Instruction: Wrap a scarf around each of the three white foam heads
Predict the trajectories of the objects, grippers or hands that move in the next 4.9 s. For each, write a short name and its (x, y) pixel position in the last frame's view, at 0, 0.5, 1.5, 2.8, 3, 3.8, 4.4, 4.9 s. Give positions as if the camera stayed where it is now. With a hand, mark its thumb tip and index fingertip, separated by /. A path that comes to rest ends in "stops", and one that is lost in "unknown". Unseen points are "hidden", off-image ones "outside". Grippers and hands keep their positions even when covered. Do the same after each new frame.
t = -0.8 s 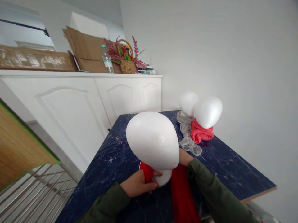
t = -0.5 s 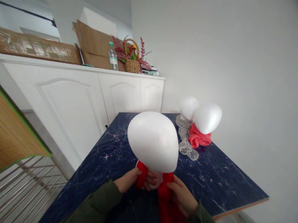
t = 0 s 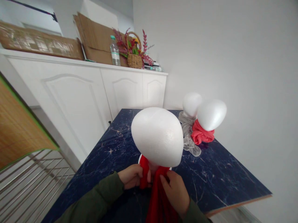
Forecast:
white foam head: (157, 139) (156, 138) (160, 131) (154, 131) (154, 131) (204, 137) (240, 137) (240, 137)
bright red scarf: (157, 189) (148, 183) (158, 172) (155, 167) (155, 168) (192, 179) (227, 169) (226, 167)
left hand: (142, 179)/(150, 182) (143, 176)/(152, 178) (133, 165)/(137, 154) (134, 152)/(134, 151) (136, 155)/(139, 154) (157, 183)/(161, 163) (157, 178)/(160, 165) (159, 177)/(157, 171)
right hand: (162, 176)/(161, 177) (141, 196)/(150, 180) (172, 167)/(168, 160) (176, 162)/(173, 162) (171, 163)/(167, 157) (210, 173)/(204, 172) (237, 167)/(231, 171) (233, 176)/(242, 178)

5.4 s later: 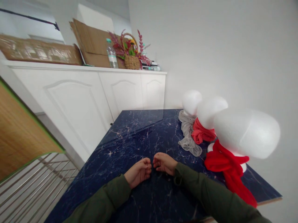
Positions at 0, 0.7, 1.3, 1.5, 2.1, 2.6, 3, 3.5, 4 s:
left hand: (149, 166)/(149, 163) (151, 156)/(149, 158) (152, 158)/(151, 159) (152, 158)/(152, 159) stops

